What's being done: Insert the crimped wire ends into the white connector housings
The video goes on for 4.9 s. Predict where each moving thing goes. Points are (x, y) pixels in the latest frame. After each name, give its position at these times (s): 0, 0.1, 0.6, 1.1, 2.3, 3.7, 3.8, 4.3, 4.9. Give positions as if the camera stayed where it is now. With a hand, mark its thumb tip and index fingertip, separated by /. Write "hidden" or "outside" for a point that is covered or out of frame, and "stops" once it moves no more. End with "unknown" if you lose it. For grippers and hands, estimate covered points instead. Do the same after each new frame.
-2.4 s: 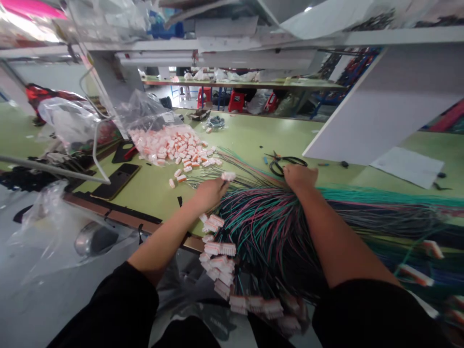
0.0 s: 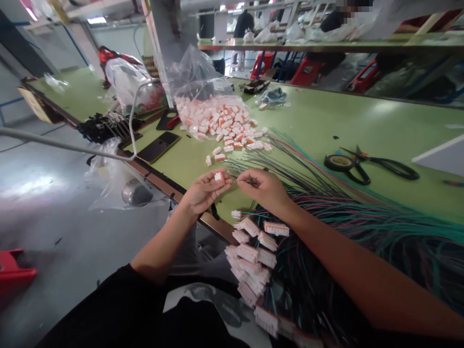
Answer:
white and orange connector housing: (219, 177) (219, 176) (222, 180) (225, 184) (225, 186) (224, 181) (224, 181) (227, 184) (227, 186)
green crimped wire: (241, 182) (240, 183) (239, 187) (237, 189) (246, 194) hidden hidden hidden hidden
green crimped wire: hidden hidden hidden hidden hidden (239, 189) (240, 189) (239, 189) (248, 195)
left hand: (224, 181)/(225, 171) (224, 181)/(226, 172) (227, 185)/(229, 173) (232, 189)/(233, 178) (231, 191)/(232, 181) (230, 188)/(231, 177) (230, 188)/(231, 177) (237, 191)/(236, 182) (235, 192)/(235, 182)
right hand: (239, 182)/(239, 185) (239, 183)/(239, 186) (240, 187)/(239, 190) (238, 190)/(239, 194) (262, 180)/(261, 185) (242, 187)/(242, 191) (242, 188)/(242, 192) (238, 192)/(240, 196) (275, 177)/(272, 180)

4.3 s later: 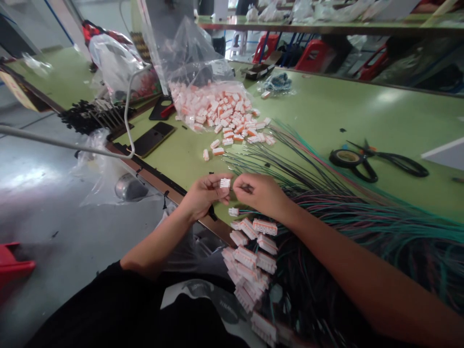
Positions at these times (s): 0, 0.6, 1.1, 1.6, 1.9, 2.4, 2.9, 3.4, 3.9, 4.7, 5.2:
green crimped wire: (238, 188) (248, 195) hidden hidden hidden hidden hidden hidden hidden hidden hidden
dark crimped wire: hidden hidden hidden hidden hidden (284, 166) (243, 183) (242, 186) (240, 188) stops
right hand: (237, 190)/(239, 195) (277, 173)/(274, 176) (279, 168)/(275, 169) (285, 174)/(279, 177) (288, 175)/(284, 180) (291, 168)/(286, 169) (234, 185)/(228, 187) (241, 186)/(239, 189) (239, 186)/(240, 194) (235, 186)/(233, 193) (233, 189)/(234, 195)

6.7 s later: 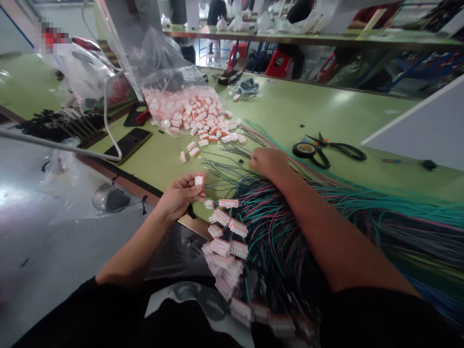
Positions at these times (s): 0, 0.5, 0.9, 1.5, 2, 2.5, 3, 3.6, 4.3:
dark crimped wire: hidden hidden (223, 157) (213, 179) (216, 180) (215, 181) hidden hidden hidden
right hand: (256, 157)/(254, 159) (251, 159)/(249, 162) (223, 159)/(219, 158) (212, 182)/(211, 182) (215, 180)/(218, 187) (214, 183)/(217, 187) (223, 171)/(222, 177) (277, 167)/(271, 170) (267, 166)/(267, 166)

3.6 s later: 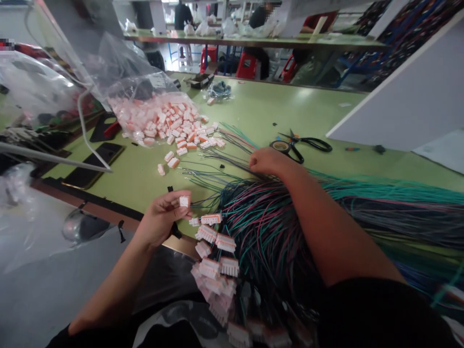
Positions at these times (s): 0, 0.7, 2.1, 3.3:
gray crimped wire: hidden (241, 165) (197, 193) (196, 193)
left hand: (193, 208)/(190, 197) (193, 208)/(190, 198) (188, 199)/(186, 190) (194, 200)/(194, 192)
right hand: (255, 168)/(250, 171) (246, 168)/(247, 167) (199, 191)/(199, 195) (196, 194)/(195, 197)

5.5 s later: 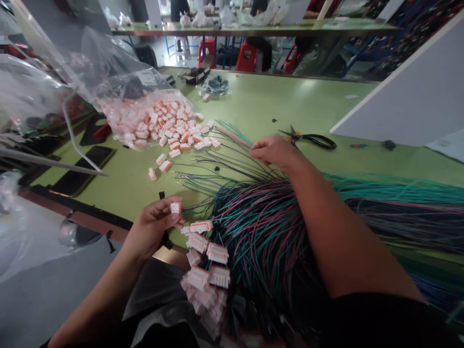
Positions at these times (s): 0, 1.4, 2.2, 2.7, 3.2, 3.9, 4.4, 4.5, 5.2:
white and orange connector housing: (175, 208) (177, 208) (174, 202) (171, 200) (172, 201) (173, 202) (170, 199) (171, 199) (178, 202)
gray crimped wire: hidden (238, 163) (202, 161) (189, 193) (191, 197) stops
left hand: (185, 215)/(182, 204) (185, 216)/(182, 204) (184, 208)/(180, 197) (181, 205)/(178, 194) (182, 207)/(178, 196) (183, 207)/(180, 197) (180, 203)/(175, 195) (180, 204)/(176, 195) (184, 208)/(187, 197)

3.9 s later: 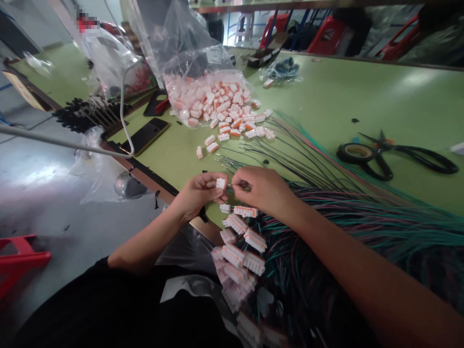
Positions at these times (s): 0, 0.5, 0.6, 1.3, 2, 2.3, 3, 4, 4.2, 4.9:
white and orange connector housing: (220, 184) (218, 181) (218, 181) (223, 185) (223, 184) (222, 186) (226, 186) (251, 191) (256, 194) (248, 198)
left hand: (230, 191)/(228, 182) (227, 187)/(223, 178) (227, 187)/(224, 179) (228, 193)/(233, 183) (228, 194)/(231, 184) (227, 194)/(232, 185) (228, 195)/(234, 185) (254, 203)/(262, 185) (258, 205)/(270, 188) (248, 206)/(260, 196)
right hand: (236, 184)/(235, 189) (242, 183)/(239, 187) (241, 183)/(238, 187) (235, 184)/(231, 188) (232, 187)/(232, 188) (232, 186)/(233, 188) (232, 189)/(235, 186) (243, 188)/(254, 186) (244, 189)/(255, 186) (250, 194)/(252, 186)

